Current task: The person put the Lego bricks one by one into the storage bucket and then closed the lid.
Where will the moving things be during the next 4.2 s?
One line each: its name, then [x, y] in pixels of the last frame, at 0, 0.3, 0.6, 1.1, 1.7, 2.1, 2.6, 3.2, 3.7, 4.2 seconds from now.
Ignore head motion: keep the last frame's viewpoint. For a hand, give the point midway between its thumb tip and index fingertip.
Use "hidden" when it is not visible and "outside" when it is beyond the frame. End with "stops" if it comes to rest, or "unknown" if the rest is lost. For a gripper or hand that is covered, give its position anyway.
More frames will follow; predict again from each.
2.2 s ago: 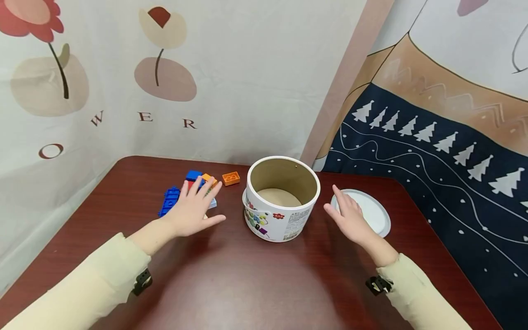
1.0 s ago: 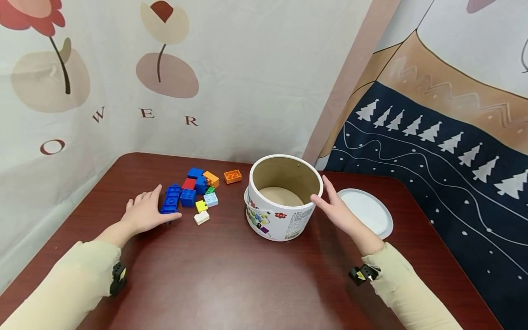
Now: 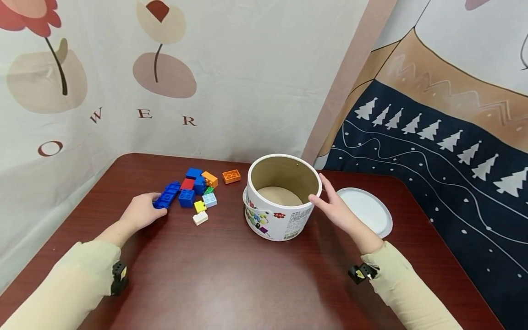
long blue Lego piece: [167, 195] [166, 187] [170, 174] [197, 156] [245, 154] [265, 160] [279, 168] [279, 201] stops
left hand: [154, 202] [153, 193] [157, 180] [182, 163] [227, 160] [248, 165] [265, 172] [236, 167] [184, 174] [179, 193]

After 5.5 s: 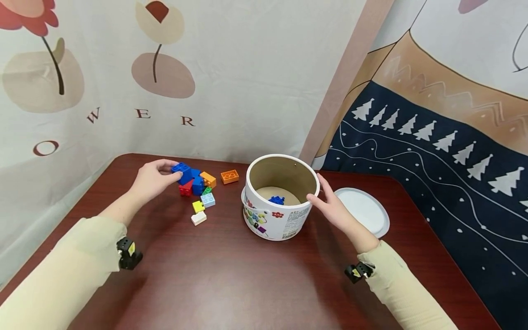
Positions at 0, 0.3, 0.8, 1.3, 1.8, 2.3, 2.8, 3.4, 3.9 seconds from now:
blue square Lego block: [182, 173] [194, 162] [223, 152] [250, 153] [277, 169] [283, 202] stops
left hand: [172, 168] [185, 157] [213, 147] [241, 148] [267, 160] [226, 154] [180, 165] [176, 181] [177, 183]

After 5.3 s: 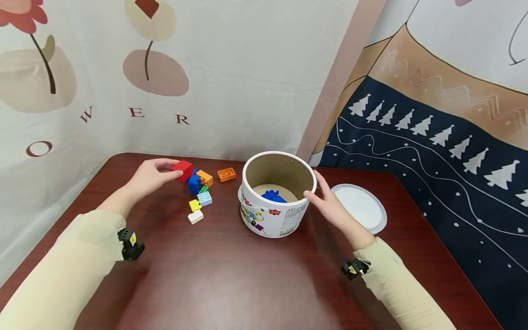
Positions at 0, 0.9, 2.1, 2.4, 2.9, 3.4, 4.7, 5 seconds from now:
red Lego block: [182, 171] [220, 156] hidden hidden hidden hidden hidden hidden
left hand: [173, 166] [212, 152] [269, 165] [251, 157] [206, 160] [185, 170] [185, 181] [184, 176]

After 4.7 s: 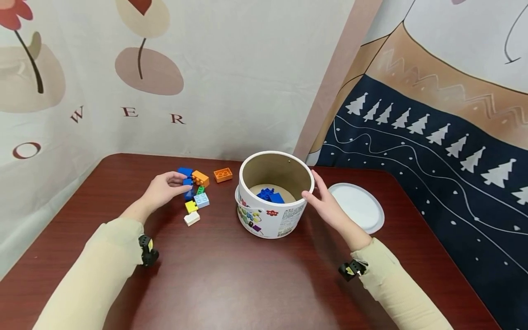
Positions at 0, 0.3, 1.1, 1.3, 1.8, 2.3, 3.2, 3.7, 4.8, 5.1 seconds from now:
blue stacked Lego block: [189, 188] [188, 185] [198, 168] [203, 164] [223, 158] [255, 159] [288, 194] stops
left hand: [180, 182] [179, 177] [190, 158] [197, 155] [216, 149] [249, 150] [229, 152] [183, 165] [173, 179] [171, 177]

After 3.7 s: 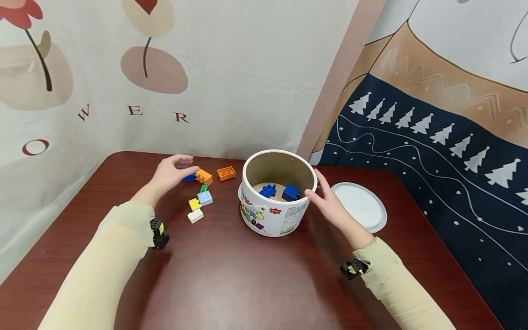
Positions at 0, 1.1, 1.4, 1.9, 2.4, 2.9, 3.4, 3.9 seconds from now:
blue Lego block: [190, 177] [187, 177] [183, 176] [187, 167] [193, 158] [213, 152] [238, 153] [263, 159]
left hand: [187, 163] [177, 177] [174, 175] [179, 164] [186, 155] [205, 150] [230, 151] [256, 157]

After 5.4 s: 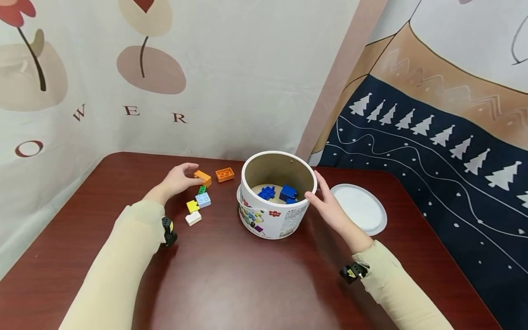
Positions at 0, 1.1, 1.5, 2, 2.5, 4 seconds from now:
light orange Lego brick: [203, 178] [200, 178] [206, 171] [216, 154] [242, 149] hidden
left hand: [193, 174] [188, 178] [194, 169] [204, 153] [230, 147] [249, 158]

